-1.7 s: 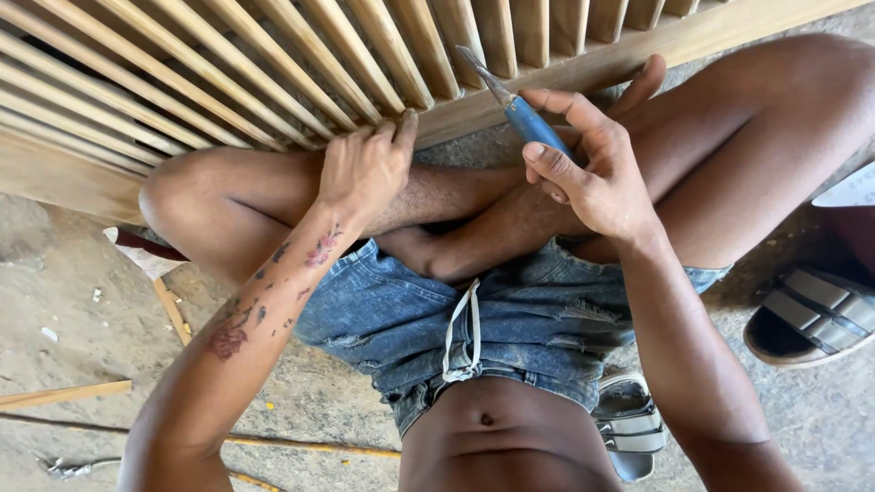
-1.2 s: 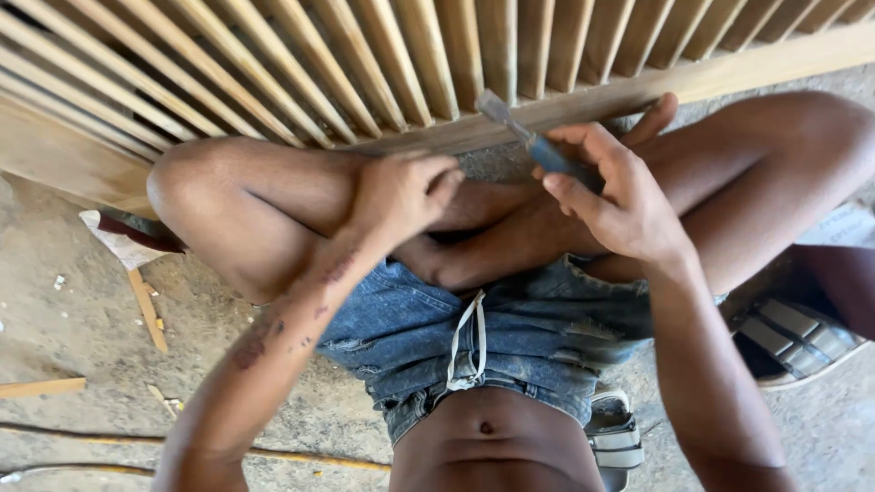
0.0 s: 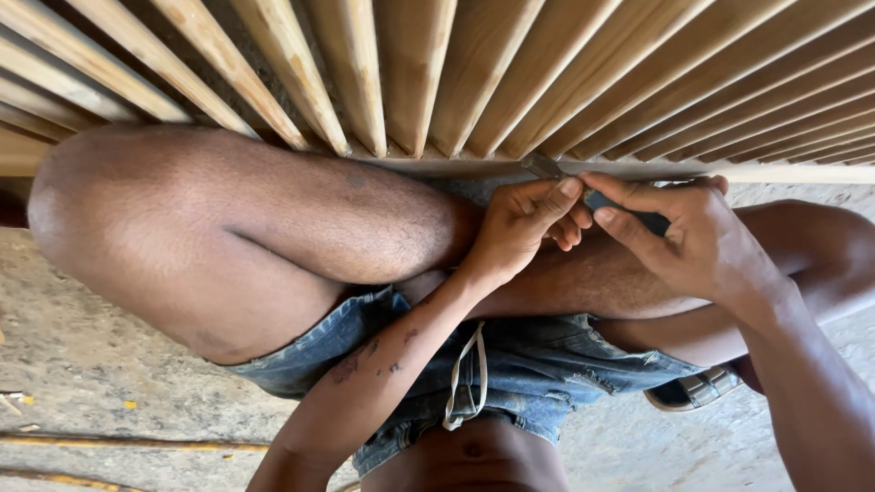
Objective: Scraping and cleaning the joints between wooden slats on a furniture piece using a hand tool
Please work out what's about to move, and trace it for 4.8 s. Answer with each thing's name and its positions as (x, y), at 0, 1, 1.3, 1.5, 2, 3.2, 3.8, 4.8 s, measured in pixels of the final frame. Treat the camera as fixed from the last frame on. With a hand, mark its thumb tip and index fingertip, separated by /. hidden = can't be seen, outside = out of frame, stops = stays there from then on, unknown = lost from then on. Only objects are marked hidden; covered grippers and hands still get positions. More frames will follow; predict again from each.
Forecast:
blue-handled chisel scraper: (592, 198) (594, 199) (598, 199) (590, 196) (633, 228) (683, 231) (636, 228) (587, 198)
left hand: (568, 194)/(587, 210) (570, 187)/(587, 208) (573, 189)/(589, 208) (568, 187)/(586, 205) (552, 211)/(549, 180) (483, 159)/(493, 120) (520, 201)/(517, 150) (524, 227)/(525, 224)
right hand: (603, 226)/(586, 188) (602, 222)/(596, 170) (600, 225)/(591, 182) (593, 221)/(585, 183) (626, 250)/(638, 192) (680, 259)/(690, 200) (636, 256)/(644, 206) (597, 215)/(577, 171)

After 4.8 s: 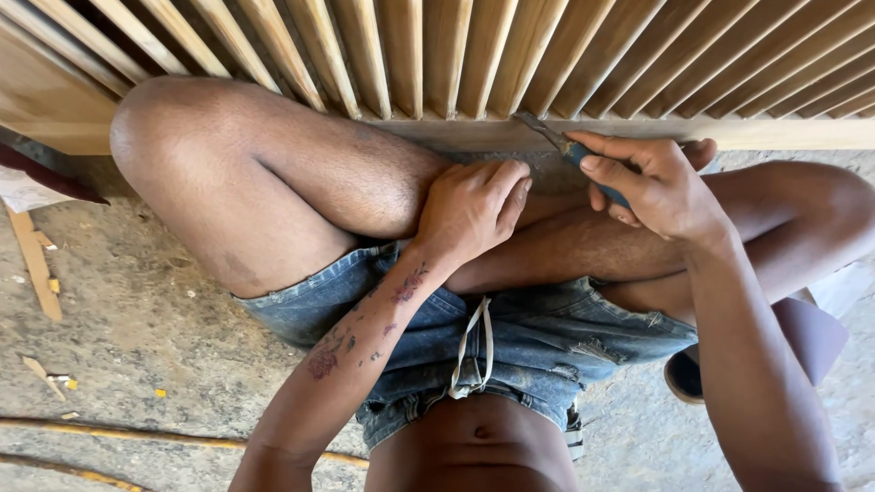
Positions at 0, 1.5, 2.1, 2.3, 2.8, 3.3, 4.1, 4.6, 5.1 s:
blue-handled chisel scraper: (578, 156) (591, 127) (588, 128) (586, 127) (578, 146) (571, 155) (586, 154) (587, 147) (581, 141)
left hand: (520, 181)/(520, 176) (519, 178)/(514, 175) (517, 177)/(512, 177) (515, 179)/(510, 177) (512, 178)/(508, 177) (511, 178)/(515, 168) (509, 177)/(513, 170) (511, 172)/(513, 166) (505, 168)/(513, 157)
right hand: (587, 168)/(569, 133) (603, 141)/(589, 102) (600, 145)/(588, 111) (602, 148)/(593, 112) (582, 166)/(580, 131) (572, 184)/(569, 135) (593, 163)/(580, 137) (589, 159)/(578, 132) (588, 150)/(572, 122)

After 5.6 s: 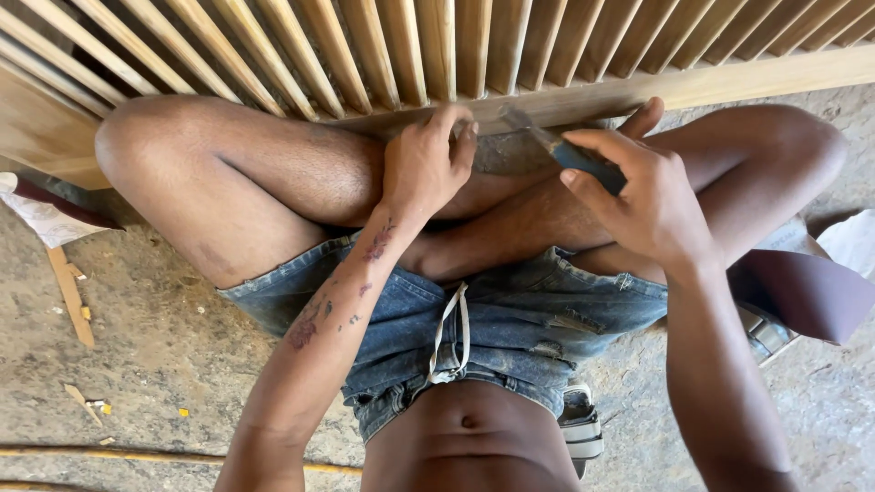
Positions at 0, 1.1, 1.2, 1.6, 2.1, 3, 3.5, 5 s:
blue-handled chisel scraper: (567, 154) (548, 130) (551, 129) (556, 134) (544, 131) (556, 134) (548, 133) (587, 131)
left hand: (465, 130)/(468, 121) (517, 105)/(544, 141) (521, 104)/(548, 140) (524, 109)/(549, 142) (513, 106)/(540, 135) (521, 106)/(551, 138) (519, 106)/(545, 136) (529, 157)/(527, 143)
right hand: (574, 172)/(572, 136) (559, 155)/(545, 124) (558, 151)/(546, 122) (570, 163)/(559, 130) (557, 157)/(545, 122) (570, 161)/(556, 125) (556, 156)/(552, 126) (595, 151)/(598, 102)

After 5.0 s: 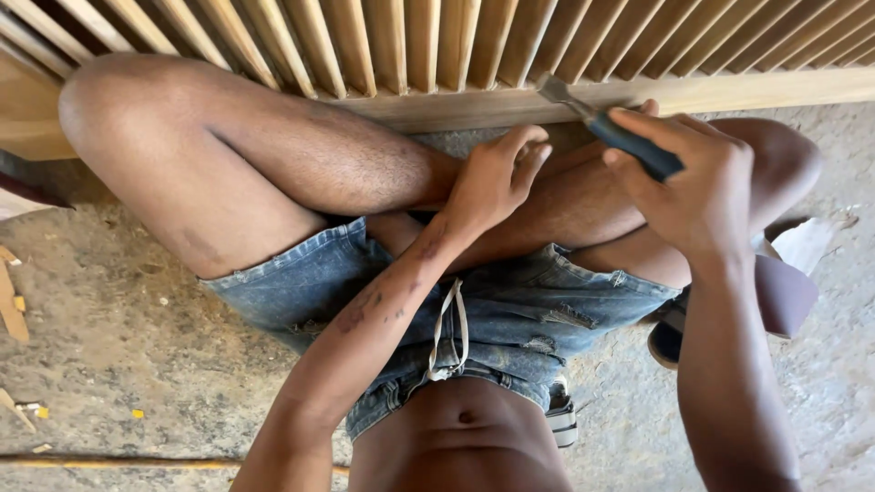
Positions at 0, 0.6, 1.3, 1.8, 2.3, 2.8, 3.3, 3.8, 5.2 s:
blue-handled chisel scraper: (610, 131) (680, 149) (616, 52) (582, 42) (556, 55) (541, 45) (538, 44) (647, 132) (680, 127)
left hand: (544, 155)/(542, 141) (506, 155)/(506, 126) (489, 169)/(496, 155) (486, 159)/(492, 144) (482, 158)/(488, 142) (481, 155)/(485, 136) (478, 160)/(486, 141) (485, 86)/(482, 63) unknown
right hand: (617, 152)/(624, 103) (676, 176)/(704, 143) (643, 17)/(677, 17) outside outside/(617, 46) outside/(579, 33) outside/(539, 31) (773, 84)/(733, 120) (789, 97)/(726, 110)

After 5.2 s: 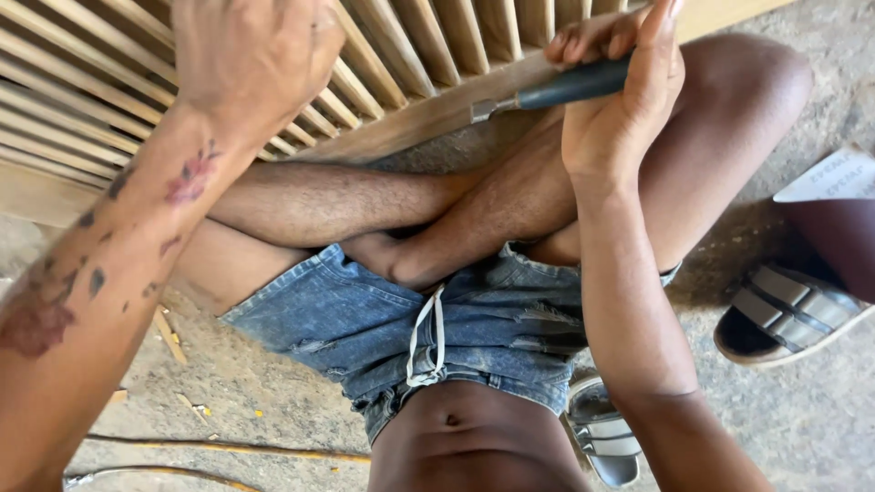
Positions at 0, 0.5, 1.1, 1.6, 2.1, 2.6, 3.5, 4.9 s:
blue-handled chisel scraper: (558, 90) (448, 62) (411, 53) (365, 46) (400, 42) (409, 43) (557, 119) (597, 106)
right hand: (668, 17)/(621, 52) outside/(499, 36) outside/(477, 27) outside outside/(456, 4) outside (661, 51)/(640, 109) (727, 18)/(675, 71)

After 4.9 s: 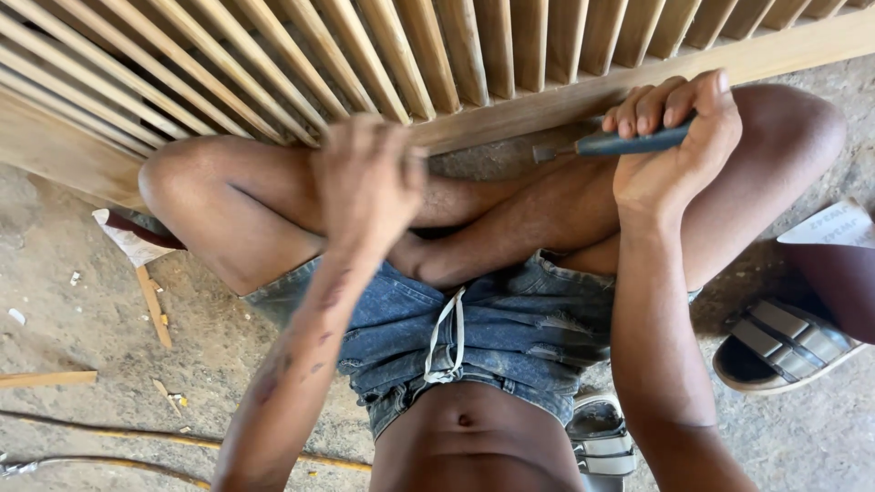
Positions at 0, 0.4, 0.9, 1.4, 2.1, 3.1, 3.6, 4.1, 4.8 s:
blue-handled chisel scraper: (608, 144) (597, 150) (571, 147) (578, 97) (497, 114) (486, 124) (466, 124) (477, 140) (534, 134)
left hand: (405, 143)/(392, 136) (305, 176)/(298, 191) (307, 193)/(297, 223) (341, 309)/(414, 231) (352, 178)/(459, 158) (482, 117)/(501, 144) (439, 110)/(458, 143) (469, 133)/(478, 161) (411, 128)/(422, 112)
right hand: (723, 84)/(677, 121) (659, 89)/(612, 124) (570, 120)/(585, 121) (585, 136)/(579, 79) (505, 120)/(493, 104) (484, 135)/(479, 118) (465, 136)/(457, 115) (479, 150)/(473, 124) (541, 144)/(541, 124)

